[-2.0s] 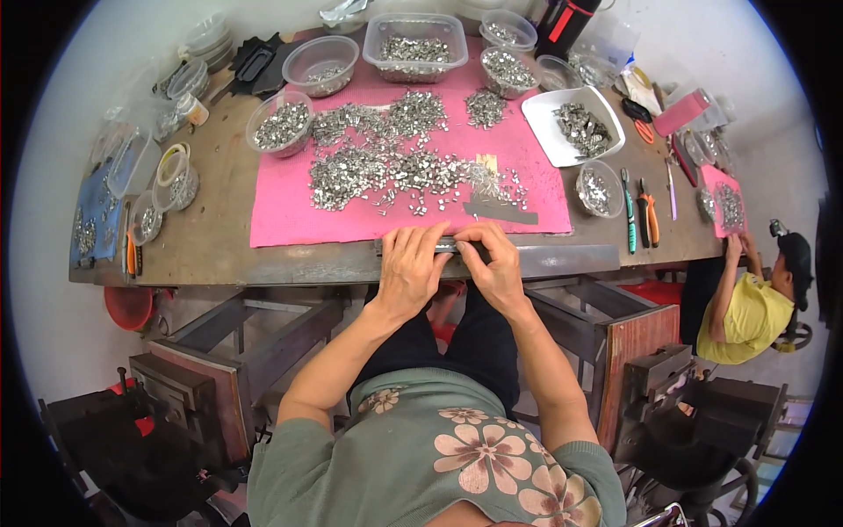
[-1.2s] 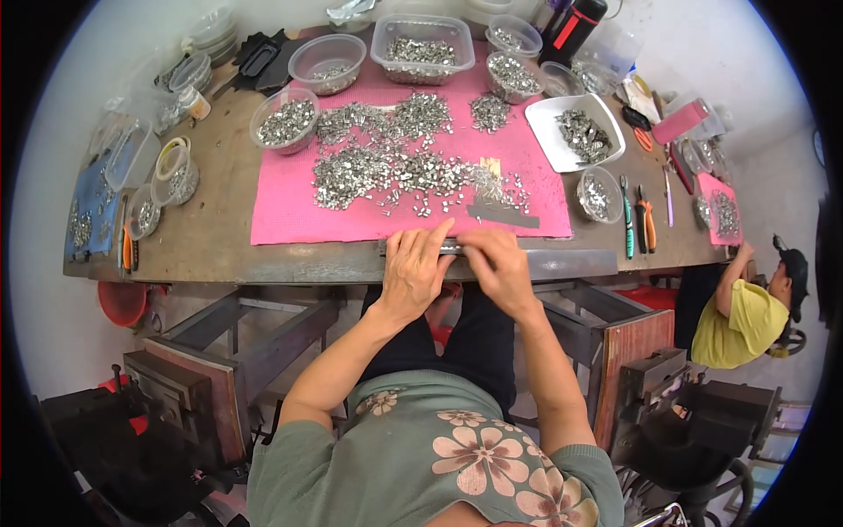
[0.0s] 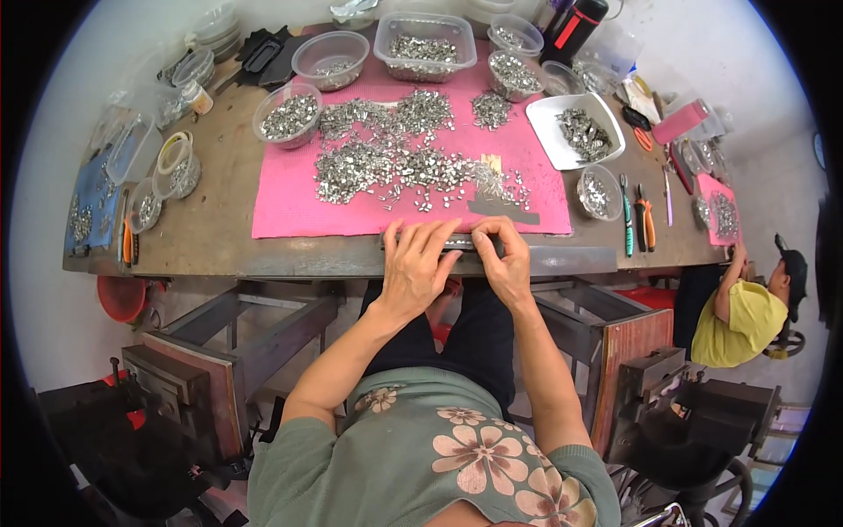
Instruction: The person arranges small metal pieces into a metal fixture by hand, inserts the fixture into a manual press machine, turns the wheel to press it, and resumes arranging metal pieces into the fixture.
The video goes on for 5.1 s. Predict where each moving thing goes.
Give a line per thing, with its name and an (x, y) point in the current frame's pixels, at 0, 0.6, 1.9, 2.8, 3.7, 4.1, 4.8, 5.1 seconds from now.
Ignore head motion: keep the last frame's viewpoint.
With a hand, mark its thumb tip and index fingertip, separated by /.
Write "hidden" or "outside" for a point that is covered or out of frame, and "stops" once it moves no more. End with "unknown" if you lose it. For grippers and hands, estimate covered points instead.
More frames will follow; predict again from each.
left hand: (454, 252)/(458, 225) (443, 251)/(447, 218) (469, 210)/(478, 200) (447, 237)/(455, 218) (466, 202)/(470, 194) (472, 195)/(471, 190) (474, 186)/(472, 181) (456, 210)/(452, 207)
right hand: (476, 234)/(479, 234) (459, 241)/(461, 237) (505, 206)/(514, 209) (507, 207)/(510, 205) (505, 207)/(507, 206) (505, 206)/(507, 204) (486, 196)/(486, 189) (481, 196)/(480, 190)

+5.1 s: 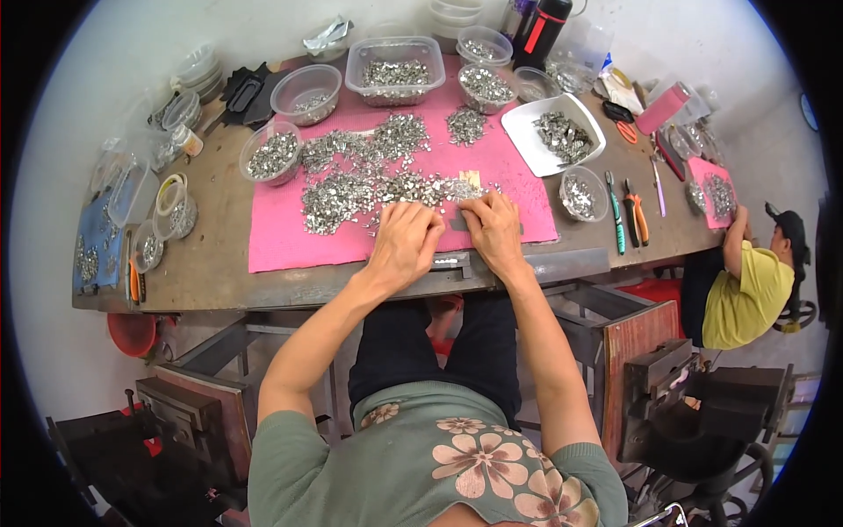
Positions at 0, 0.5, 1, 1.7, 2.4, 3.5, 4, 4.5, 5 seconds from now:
small silver metal piece: (462, 212) (455, 232) (447, 254) (447, 254) hidden hidden hidden hidden hidden
left hand: (439, 229)/(435, 227) (434, 257)/(432, 253) (439, 256)/(435, 251) (438, 258)/(436, 252) (440, 262)/(439, 256) (372, 234)/(370, 230) (391, 260)/(390, 255) (401, 263)/(399, 257) (401, 262)/(398, 256)
right hand: (466, 212)/(464, 206) (458, 249)/(461, 244) (455, 256)/(458, 253) (455, 259)/(454, 255) (468, 247)/(465, 241) (387, 222)/(392, 217) (447, 226)/(452, 223) (443, 235)/(444, 232) (444, 235)/(447, 230)

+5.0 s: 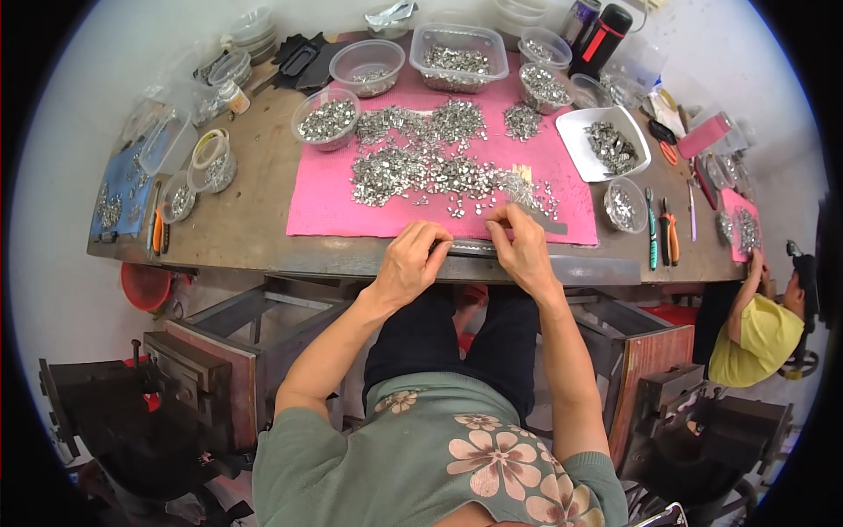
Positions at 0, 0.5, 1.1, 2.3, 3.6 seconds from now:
small silver metal piece: (487, 220) (452, 244) hidden hidden hidden
left hand: (444, 244)/(443, 238) (445, 253)/(444, 236) (424, 226)/(419, 218) (429, 223)/(427, 220) (442, 224)/(441, 218)
right hand: (490, 224)/(494, 219) (461, 246)/(465, 241) (461, 240)/(459, 234) (505, 214)/(504, 210) (478, 244)/(481, 239)

